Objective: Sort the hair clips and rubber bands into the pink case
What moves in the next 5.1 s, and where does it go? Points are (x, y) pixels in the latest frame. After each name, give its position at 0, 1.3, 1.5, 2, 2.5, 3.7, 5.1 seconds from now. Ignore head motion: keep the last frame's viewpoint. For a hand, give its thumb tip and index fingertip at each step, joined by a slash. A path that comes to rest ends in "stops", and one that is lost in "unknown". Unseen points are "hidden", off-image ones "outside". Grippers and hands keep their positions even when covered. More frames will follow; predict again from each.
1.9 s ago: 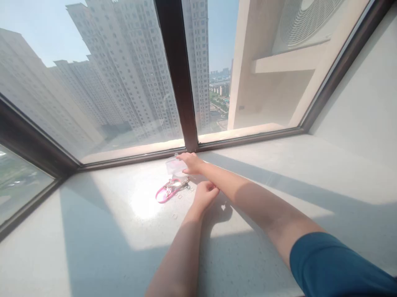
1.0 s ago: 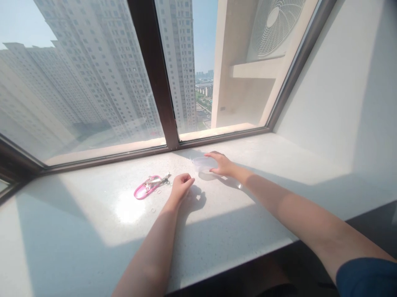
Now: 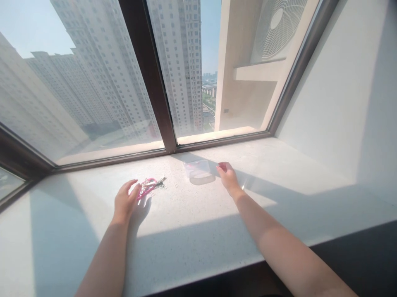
pink oval case with hair clips: (145, 189) (188, 200) (184, 201) stops
metal hair clip: hidden hidden hidden hidden (189, 198) (194, 184) (198, 179)
left hand: (139, 185)/(139, 181) (184, 201)/(188, 191) (173, 191)/(176, 186) (169, 182)/(172, 177) (167, 184)/(171, 183) (178, 188)/(178, 188) (181, 185)/(180, 186)
right hand: (218, 166)/(219, 165) (217, 166)/(216, 165) (218, 166)/(217, 165) (193, 196)/(193, 196) (193, 201)/(194, 203) (197, 186)/(196, 187) (196, 186)/(197, 184)

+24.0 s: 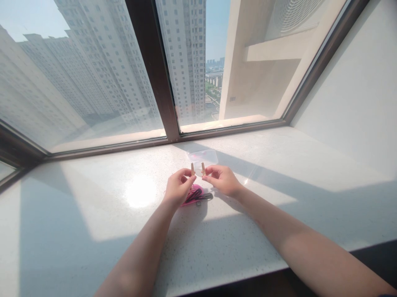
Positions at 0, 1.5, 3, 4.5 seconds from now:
metal hair clip: (192, 169) (193, 169) (196, 172) (199, 178)
metal hair clip: (203, 168) (203, 169) (199, 172) (202, 179)
left hand: (196, 177)/(195, 178) (196, 177)/(195, 178) (202, 180)/(197, 179) (205, 185)/(204, 183)
right hand: (202, 178)/(201, 175) (202, 178)/(201, 175) (203, 180)/(194, 172) (202, 182)/(194, 170)

